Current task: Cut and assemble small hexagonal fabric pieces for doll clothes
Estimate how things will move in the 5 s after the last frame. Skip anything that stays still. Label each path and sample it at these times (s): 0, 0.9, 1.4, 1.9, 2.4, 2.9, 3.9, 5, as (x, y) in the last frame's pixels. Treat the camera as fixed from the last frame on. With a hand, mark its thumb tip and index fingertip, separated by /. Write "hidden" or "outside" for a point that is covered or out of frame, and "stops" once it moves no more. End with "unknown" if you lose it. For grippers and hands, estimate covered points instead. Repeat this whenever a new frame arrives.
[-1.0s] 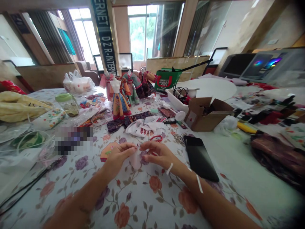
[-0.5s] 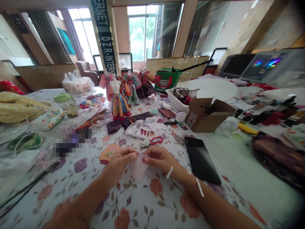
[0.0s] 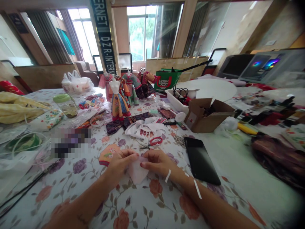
peach hexagonal fabric piece with maroon trim and pale backing: (138, 170) (140, 164) (140, 165) (142, 167) (143, 171) (143, 170) (144, 165) (141, 152)
left hand: (138, 155)/(137, 158) (139, 154)/(140, 153) (139, 157)/(138, 160) (138, 153)/(142, 151) (141, 158)/(141, 159) (139, 156)/(139, 159) (140, 157)/(139, 156) (134, 147)/(132, 146)
right hand: (141, 164)/(144, 166) (142, 163)/(147, 166) (139, 166)/(147, 169) (141, 161)/(143, 163) (140, 165)/(142, 165) (140, 166)/(145, 166) (144, 156)/(145, 158) (148, 151)/(141, 144)

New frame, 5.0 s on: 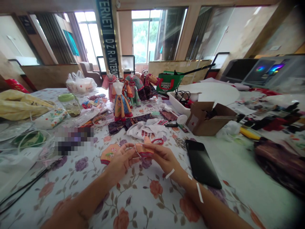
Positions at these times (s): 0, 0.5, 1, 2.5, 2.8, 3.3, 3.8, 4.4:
peach hexagonal fabric piece with maroon trim and pale backing: (142, 152) (144, 153) (145, 166) (145, 164) (145, 164) (142, 160) (149, 171) (140, 167)
left hand: (136, 147)/(133, 146) (139, 155)/(134, 146) (140, 157)/(138, 146) (139, 155)/(138, 146) (142, 159)/(140, 153) (135, 149)/(132, 145) (141, 157)/(142, 152) (139, 158)/(139, 155)
right hand: (149, 151)/(143, 145) (153, 150)/(149, 140) (145, 159)/(145, 160) (146, 154)/(147, 157) (144, 157)/(143, 159) (145, 156)/(144, 158) (144, 166)/(145, 167) (192, 156)/(199, 148)

